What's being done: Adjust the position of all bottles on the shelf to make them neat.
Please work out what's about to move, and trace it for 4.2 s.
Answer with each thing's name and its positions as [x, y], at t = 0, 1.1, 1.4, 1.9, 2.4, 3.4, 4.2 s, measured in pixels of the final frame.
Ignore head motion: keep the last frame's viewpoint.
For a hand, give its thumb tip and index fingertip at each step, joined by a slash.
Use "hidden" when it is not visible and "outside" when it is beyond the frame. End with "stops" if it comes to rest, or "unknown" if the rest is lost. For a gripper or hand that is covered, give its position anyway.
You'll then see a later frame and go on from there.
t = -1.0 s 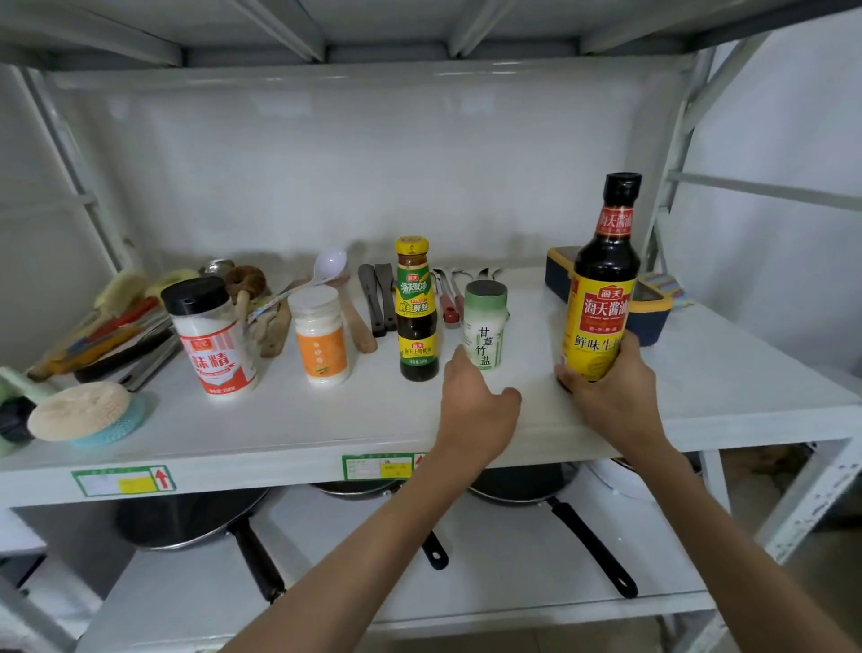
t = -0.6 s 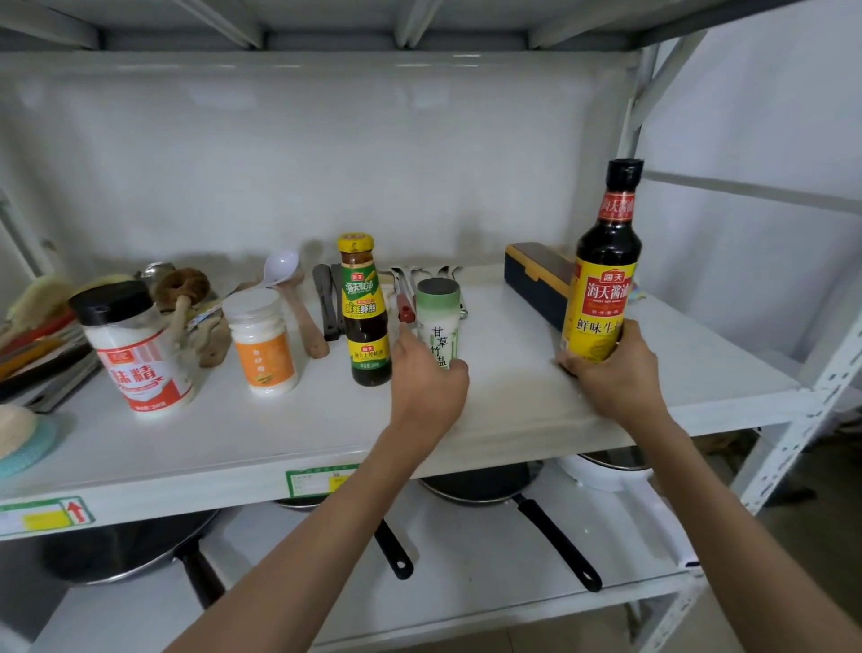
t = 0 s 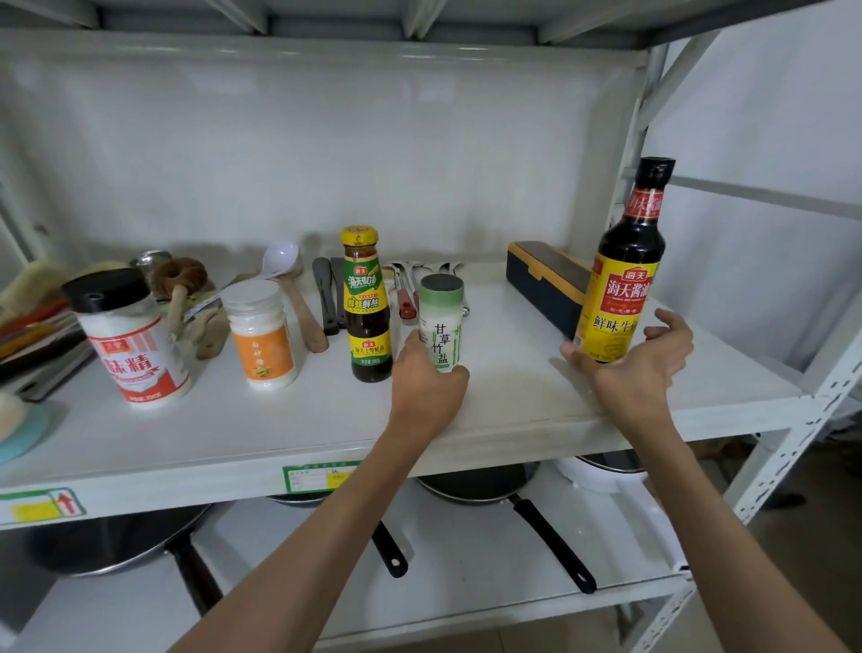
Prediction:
tall dark soy sauce bottle with yellow and red label: [625, 271] [625, 271] [625, 271] [625, 271] [625, 271] [613, 274] [587, 270]
small green and white salt shaker: [442, 320] [475, 320] stops
left hand: [459, 369]/[441, 338] [464, 378]/[462, 332] [464, 380]/[461, 331] [462, 375]/[464, 339] [436, 364]/[449, 346] [578, 383]/[570, 356] [576, 383]/[548, 337]
right hand: [571, 343]/[655, 315] [473, 353]/[486, 332] [478, 351]/[491, 330] [475, 352]/[485, 328] [551, 347]/[545, 327] [589, 352]/[615, 324] [570, 346]/[591, 323]

